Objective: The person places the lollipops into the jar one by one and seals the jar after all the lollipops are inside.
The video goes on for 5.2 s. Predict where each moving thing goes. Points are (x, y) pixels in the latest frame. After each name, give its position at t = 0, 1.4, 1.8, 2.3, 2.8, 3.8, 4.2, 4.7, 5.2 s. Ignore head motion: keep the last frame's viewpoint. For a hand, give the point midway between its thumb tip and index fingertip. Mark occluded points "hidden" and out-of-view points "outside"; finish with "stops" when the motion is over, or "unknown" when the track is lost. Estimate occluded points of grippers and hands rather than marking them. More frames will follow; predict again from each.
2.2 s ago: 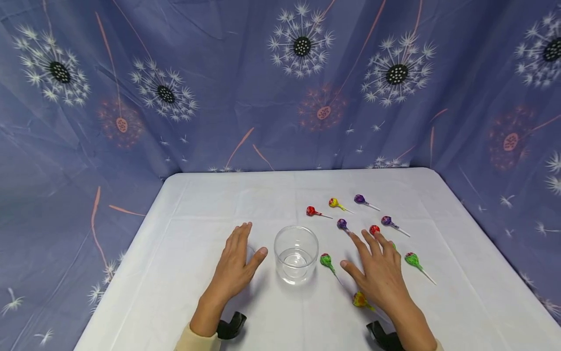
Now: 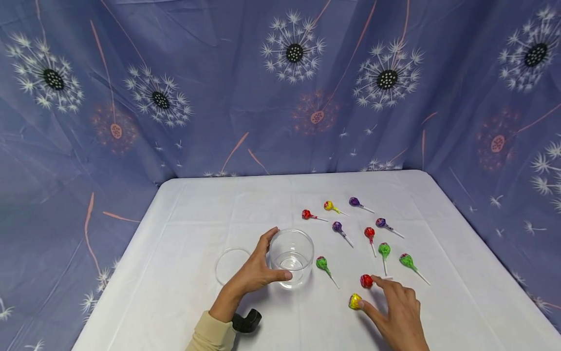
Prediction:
yellow lollipop: (355, 301) (355, 301) (355, 301) (357, 302) (356, 302) (355, 293) (348, 284) (337, 264) (324, 243)
right hand: (370, 293) (375, 315) (375, 318) (377, 319) (377, 318) (375, 309) (368, 295) (358, 270) (346, 248)

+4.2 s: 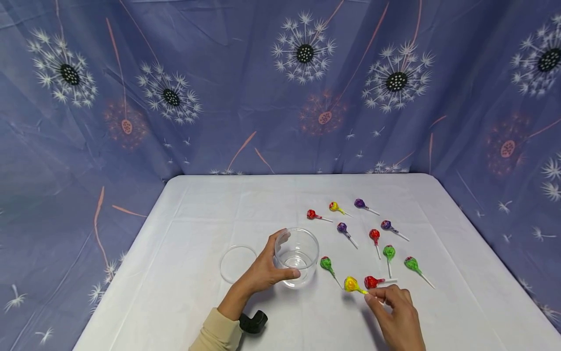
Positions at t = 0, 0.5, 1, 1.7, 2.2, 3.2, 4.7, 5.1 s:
yellow lollipop: (352, 285) (342, 264) (330, 243) (302, 241) (295, 251) (297, 258) (299, 264) (299, 264)
right hand: (372, 297) (363, 272) (352, 248) (320, 240) (308, 244) (302, 251) (376, 253) (387, 265)

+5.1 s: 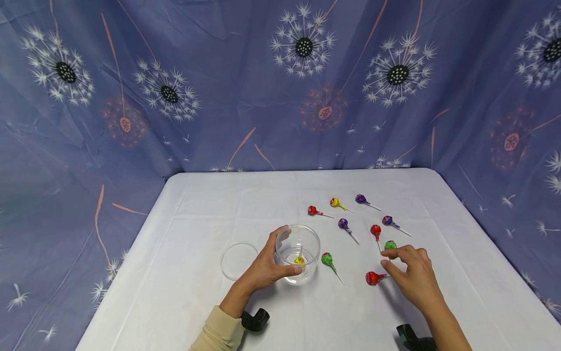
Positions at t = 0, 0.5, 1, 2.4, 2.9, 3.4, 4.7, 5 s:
red lollipop: (373, 278) (373, 278) (374, 279) (372, 278) (374, 276) (365, 257) (296, 239) (294, 246)
right hand: (389, 260) (391, 275) (392, 280) (393, 286) (393, 277) (388, 259) (314, 237) (306, 239)

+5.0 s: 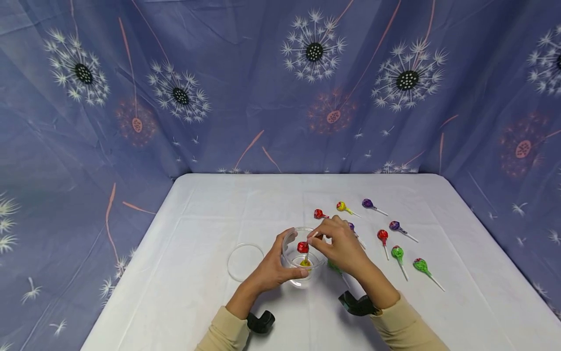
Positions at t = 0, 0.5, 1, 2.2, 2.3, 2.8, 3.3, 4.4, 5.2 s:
red lollipop: (303, 248) (300, 256) (300, 260) hidden hidden hidden hidden hidden hidden
green lollipop: (332, 265) (332, 265) (332, 265) (332, 265) (332, 265) (332, 265) (332, 265) (336, 262) (343, 237)
right hand: (313, 242) (305, 251) (304, 254) (343, 246) (344, 249) (347, 264) (345, 272) (349, 272) (357, 249)

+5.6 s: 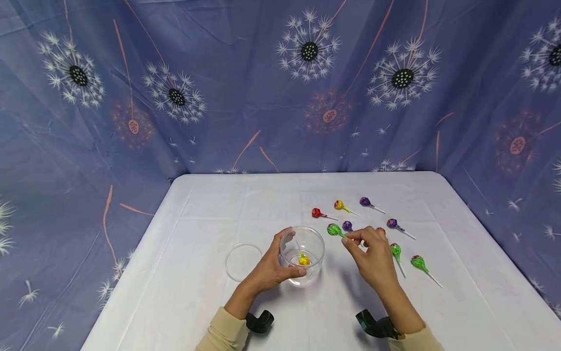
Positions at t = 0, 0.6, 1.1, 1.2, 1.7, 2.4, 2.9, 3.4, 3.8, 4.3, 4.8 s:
green lollipop: (335, 230) (314, 234) (299, 239) (296, 240) (293, 246) (294, 255) stops
right hand: (351, 240) (329, 235) (312, 238) (309, 239) (304, 243) (301, 244) (307, 236) (363, 235) (399, 242) (433, 260) (440, 271)

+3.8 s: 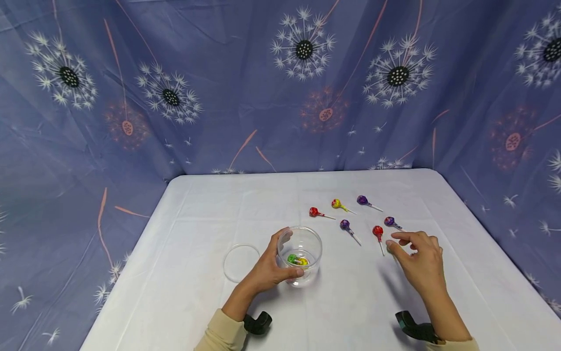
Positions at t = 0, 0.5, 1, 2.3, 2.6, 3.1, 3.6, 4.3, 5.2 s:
green lollipop: (415, 260) (415, 260) (415, 260) (417, 260) (419, 256) (412, 248) (385, 234) (343, 227) (300, 236)
right hand: (397, 241) (431, 258) (437, 268) (439, 272) (440, 267) (432, 258) (406, 241) (362, 230) (316, 234)

